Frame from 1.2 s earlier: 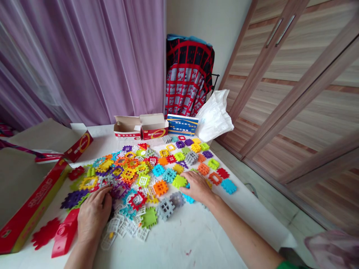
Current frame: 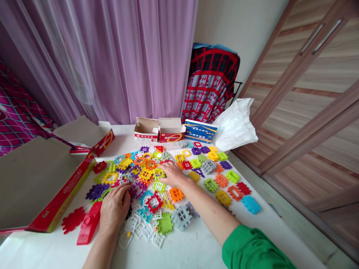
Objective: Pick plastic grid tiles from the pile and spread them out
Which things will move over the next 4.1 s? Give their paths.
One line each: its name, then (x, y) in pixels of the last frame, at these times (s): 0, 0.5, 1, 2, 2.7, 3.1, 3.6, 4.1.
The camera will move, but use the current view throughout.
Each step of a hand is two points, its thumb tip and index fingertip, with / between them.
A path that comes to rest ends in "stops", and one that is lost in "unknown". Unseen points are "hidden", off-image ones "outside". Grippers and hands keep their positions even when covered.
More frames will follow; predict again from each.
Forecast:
lime green plastic tile: (163, 165) (215, 153) (227, 152) (223, 154) (223, 154) (221, 152) hidden hidden
right hand: (160, 180)/(157, 169) (207, 158)/(211, 153) (223, 154)/(228, 152) (228, 160)/(226, 157) (226, 158)/(223, 159) (219, 157)/(216, 151) (216, 161)/(205, 155) (215, 160)/(205, 153)

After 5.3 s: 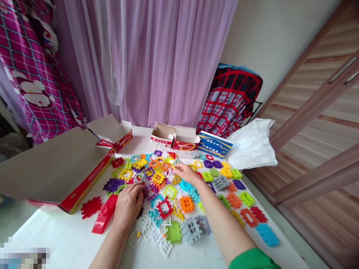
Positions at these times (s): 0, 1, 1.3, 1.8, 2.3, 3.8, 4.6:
yellow arch-window tile: (176, 166) (197, 191) (199, 195) (201, 197) (229, 202) (240, 214) (238, 214)
left hand: (142, 190)/(145, 188) (151, 189)/(149, 184) (173, 189)/(171, 188) (194, 196)/(181, 204) (184, 199)/(176, 200) (157, 211)/(155, 207) (159, 211)/(156, 207)
right hand: (172, 171)/(172, 169) (199, 191)/(199, 189) (199, 194)/(199, 192) (191, 204)/(196, 189) (224, 209)/(227, 201) (238, 212)/(237, 206) (235, 217)/(236, 210)

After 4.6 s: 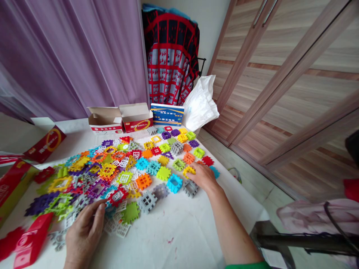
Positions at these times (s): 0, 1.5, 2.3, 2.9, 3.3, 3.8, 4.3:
yellow arch-window tile: (189, 171) (157, 137) (155, 139) stops
yellow grid tile: (108, 171) (108, 171) (108, 171) (108, 171) (108, 172) (112, 163) (137, 152)
left hand: (104, 207)/(105, 204) (82, 202)/(84, 196) (83, 203)/(86, 197) (81, 201)/(86, 196) (69, 195)/(80, 194) stops
right hand: (188, 174)/(190, 168) (157, 137)/(160, 135) (154, 139)/(157, 136) (154, 141)/(157, 138) (109, 169)/(111, 165) (112, 164)/(115, 166) (134, 156)/(137, 152)

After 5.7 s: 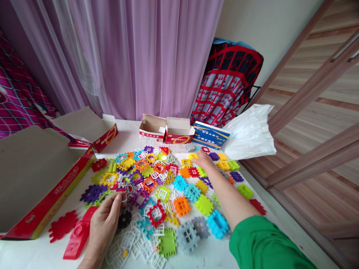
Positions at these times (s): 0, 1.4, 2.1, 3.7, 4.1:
yellow grid tile: hidden hidden (172, 169) (234, 211) (233, 212)
right hand: (191, 159)/(196, 153) (158, 155)/(157, 158) (171, 174)/(171, 165) (240, 216)/(237, 204) (238, 211)/(232, 201)

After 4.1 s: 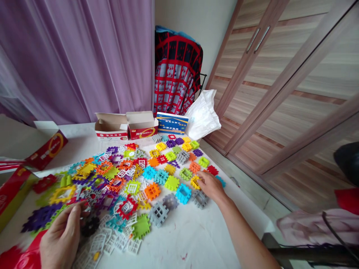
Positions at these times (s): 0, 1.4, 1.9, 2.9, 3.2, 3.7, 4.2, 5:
yellow open-frame tile: hidden (166, 185) (174, 172) (212, 186) (210, 190) stops
right hand: (199, 180)/(195, 174) (169, 182)/(165, 179) (179, 175)/(175, 172) (216, 184)/(212, 181) (216, 187)/(211, 184) (217, 186)/(212, 184) (212, 195)/(211, 190) (212, 195)/(211, 191)

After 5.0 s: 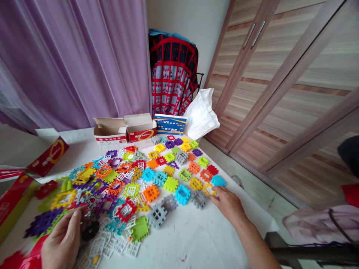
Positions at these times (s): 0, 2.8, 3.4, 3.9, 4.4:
yellow toothed plastic tile: (186, 140) (185, 140) (184, 142) (162, 143) (159, 146)
right hand: (213, 195)/(211, 191) (182, 152)/(184, 145) (181, 147)/(183, 138) (161, 148)/(162, 139) (159, 151)/(159, 142)

